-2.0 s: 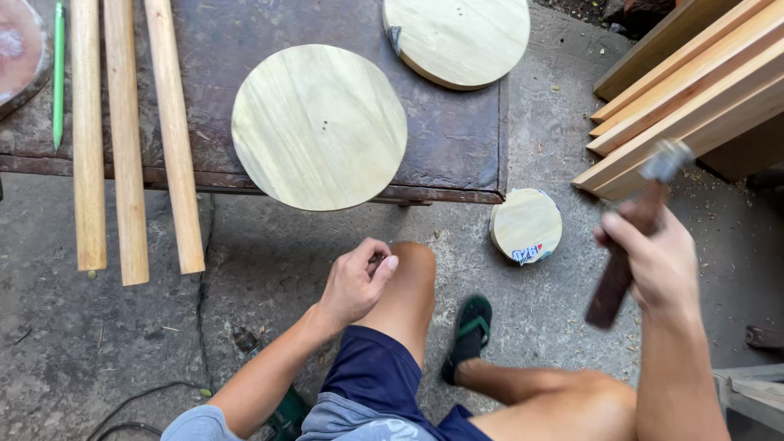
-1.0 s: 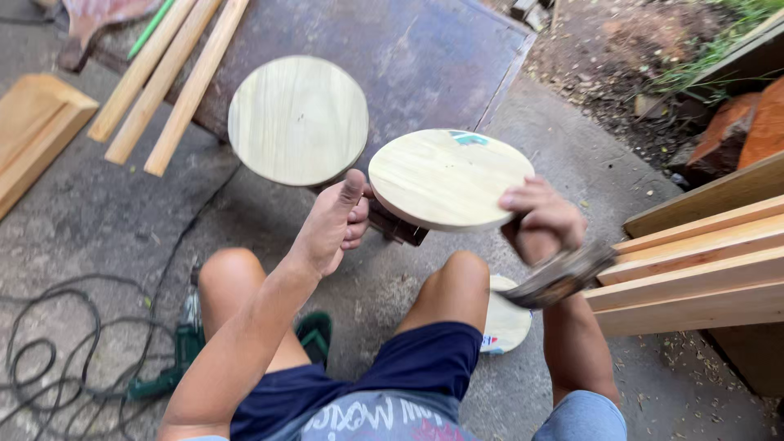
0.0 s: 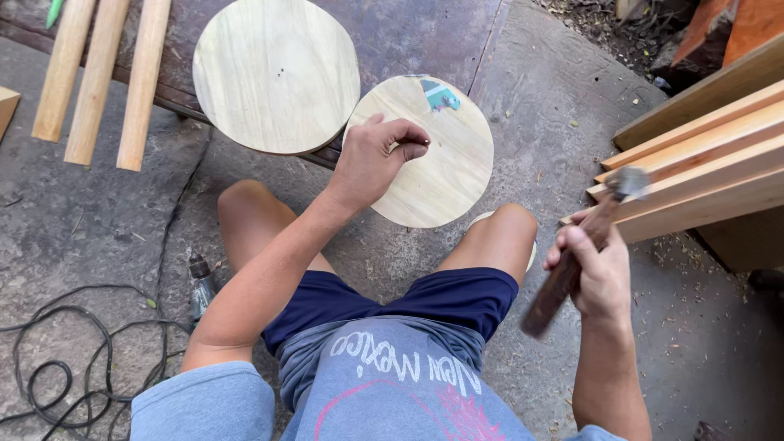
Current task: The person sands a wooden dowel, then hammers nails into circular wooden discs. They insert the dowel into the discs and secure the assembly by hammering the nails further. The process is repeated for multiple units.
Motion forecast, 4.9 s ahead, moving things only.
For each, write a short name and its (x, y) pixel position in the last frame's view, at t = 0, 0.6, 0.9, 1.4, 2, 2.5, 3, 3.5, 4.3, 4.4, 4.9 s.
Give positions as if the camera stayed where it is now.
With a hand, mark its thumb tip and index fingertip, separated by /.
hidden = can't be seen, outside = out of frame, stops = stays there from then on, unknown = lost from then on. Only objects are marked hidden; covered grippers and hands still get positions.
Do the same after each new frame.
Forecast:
claw hammer with wooden handle: (586, 245) (583, 268) (574, 246) (570, 176) (543, 195) (491, 191) (523, 190) (508, 209) (526, 230) (491, 226) (500, 230)
small metal nail: (428, 143) (429, 139) (432, 138) (428, 136) (425, 140) (428, 141) (419, 165) stops
left hand: (424, 148)/(423, 141) (422, 141)/(416, 138) (423, 145)/(418, 141) (426, 149)/(421, 143) (423, 151)/(418, 148) (428, 150)/(424, 148) (437, 174)/(423, 133) (403, 240)/(431, 219) (408, 245)/(432, 220) stops
right hand: (575, 230)/(576, 218) (571, 266)/(571, 242) (573, 234)/(560, 224) (536, 244)/(556, 243) (525, 252)/(542, 234) (490, 243)/(515, 210) (512, 253)/(533, 226) (508, 270)/(530, 232) (507, 272)/(537, 230) (501, 285)/(514, 244) (498, 282)/(528, 240)

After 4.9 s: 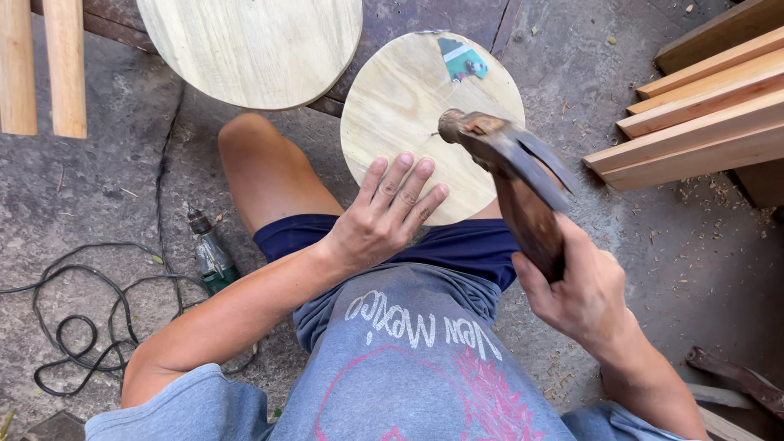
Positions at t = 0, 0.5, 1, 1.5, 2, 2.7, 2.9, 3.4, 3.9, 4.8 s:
claw hammer with wooden handle: (521, 196) (640, 187) (711, 193) (521, 202) (513, 190) (679, 190) (683, 192) (517, 204) (515, 205) (622, 195)
wooden disc with teal sticker: (432, 127) (442, 153) (518, 167) (423, 155) (410, 146) (449, 108) (462, 101) (421, 158) (408, 161) (419, 175)
small metal nail: (435, 135) (435, 135) (435, 135) (435, 135) (435, 135) (441, 45) (450, 37) (424, 146) (424, 146) (443, 100)
left hand: (416, 209)/(442, 182) (418, 202)/(445, 178) (399, 140)/(419, 94) (393, 212)/(419, 189) (400, 219)/(423, 187) (392, 112)/(438, 83) (398, 96)/(450, 70) (398, 216)/(426, 189) (400, 216)/(427, 183) (404, 186)/(438, 154)
right hand: (515, 252)/(553, 209) (584, 254)/(612, 230) (648, 260)/(648, 242) (523, 261)/(547, 217) (514, 254)/(539, 206) (624, 265)/(630, 244) (632, 263)/(633, 244) (516, 265)/(540, 221) (513, 262)/(538, 215) (579, 267)/(590, 255)

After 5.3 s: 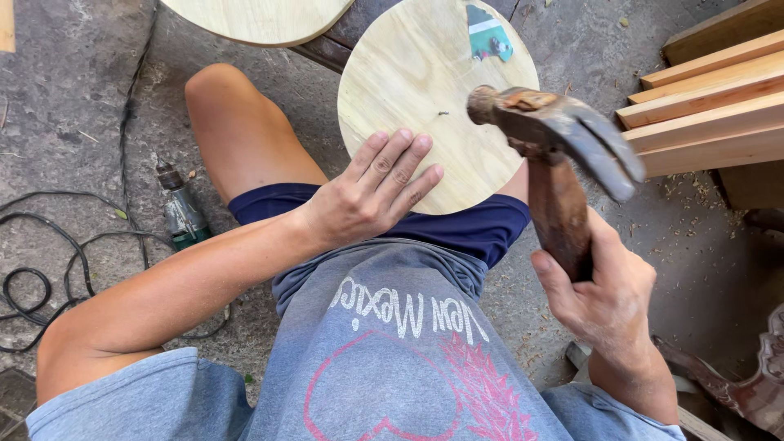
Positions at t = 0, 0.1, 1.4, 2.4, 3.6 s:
claw hammer with wooden handle: (555, 190) (517, 179) (664, 86) outside outside
wooden disc with teal sticker: (439, 104) (439, 103) (492, 91) (296, 151) (412, 122)
left hand: (408, 194)/(436, 163) (409, 194)/(437, 160) (403, 172)/(399, 123) (228, 205)/(236, 165) (361, 155)/(378, 143)
right hand: (530, 245)/(567, 196) (523, 240)/(553, 190) (490, 139)/(583, 113) outside (494, 39)/outside

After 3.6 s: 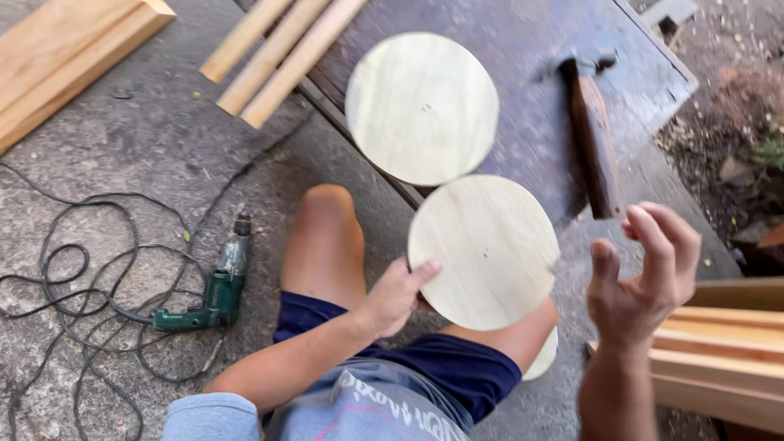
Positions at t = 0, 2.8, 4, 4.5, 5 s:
wooden disc with teal sticker: (484, 252) (483, 225) (488, 232) stops
long wooden dowel: (304, 59) hidden hidden (564, 232) (585, 222)
left hand: (436, 262)/(447, 256) (445, 252)/(449, 240) (448, 254)/(446, 238) (449, 256)/(445, 240) (451, 260)/(454, 247)

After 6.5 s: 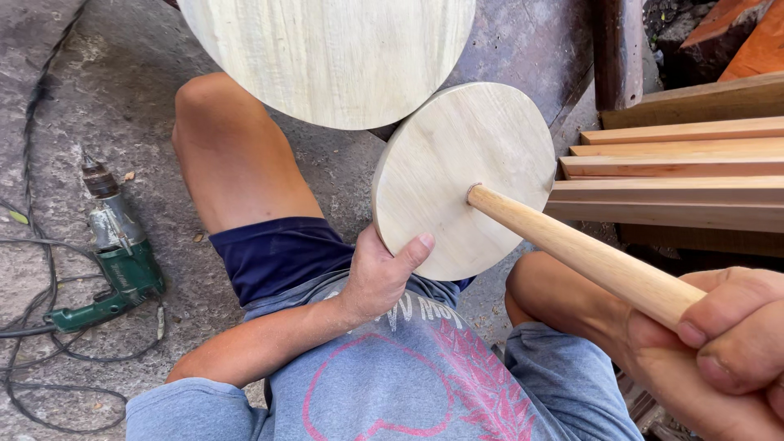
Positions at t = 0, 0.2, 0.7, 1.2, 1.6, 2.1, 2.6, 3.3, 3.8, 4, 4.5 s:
wooden disc with teal sticker: (466, 181) (470, 179) (454, 203) (451, 203) (449, 199) (451, 195) (458, 203) (341, 258) (137, 366) (26, 436) outside
long wooden dowel: (625, 279) (623, 267) (740, 428) outside (716, 391) (700, 327) (680, 347) (583, 393) (467, 411) (475, 357) (288, 205)
left hand: (429, 239)/(430, 217) (431, 240)/(433, 216) (418, 248)/(419, 217) (417, 251)/(419, 220) (415, 247)/(417, 219) (416, 243)/(418, 213) (427, 253)/(427, 220) (331, 329)/(335, 296) (169, 402)/(132, 374) outside outside
right hand: (762, 350)/(736, 337) (780, 383)/(759, 352) outside outside (638, 404)/outside (676, 348)/(678, 315) (642, 357)/(624, 328) (594, 411)/(578, 392) (436, 399)/(452, 400) (393, 346)/(423, 337) (285, 209)/(297, 193)

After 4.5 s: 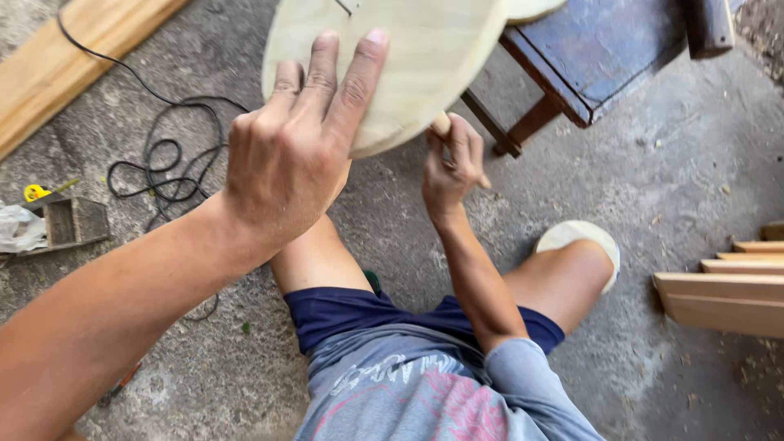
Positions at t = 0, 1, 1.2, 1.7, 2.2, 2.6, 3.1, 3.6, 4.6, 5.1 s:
claw hammer with wooden handle: (707, 25) hidden hidden outside (565, 30) (505, 53) (507, 56) (485, 73) (545, 66) outside
wooden disc with teal sticker: (382, 43) (424, 46) (403, 53) (402, 76) (396, 69) (394, 67) (399, 64) (397, 65) (411, 64) (404, 48)
small metal nail: (344, 7) (409, 21) (391, 38) (390, 57) stops
left hand: (347, 104)/(370, 32) (404, 107)/(437, 60) (389, 120)/(422, 75) (396, 138)/(421, 96) (391, 136)/(415, 94) (391, 132)/(417, 91) (396, 132)/(419, 89) (396, 129)/(421, 86) (405, 131)/(430, 90) (394, 125)/(424, 82)
right hand: (438, 133)/(453, 114) (409, 129)/(419, 120) (482, 133)/(495, 116) outside (598, 162)/(628, 148) (572, 170)/(611, 135) (561, 175)/(603, 150) (577, 186)/(608, 147) (565, 167)/(612, 145) outside

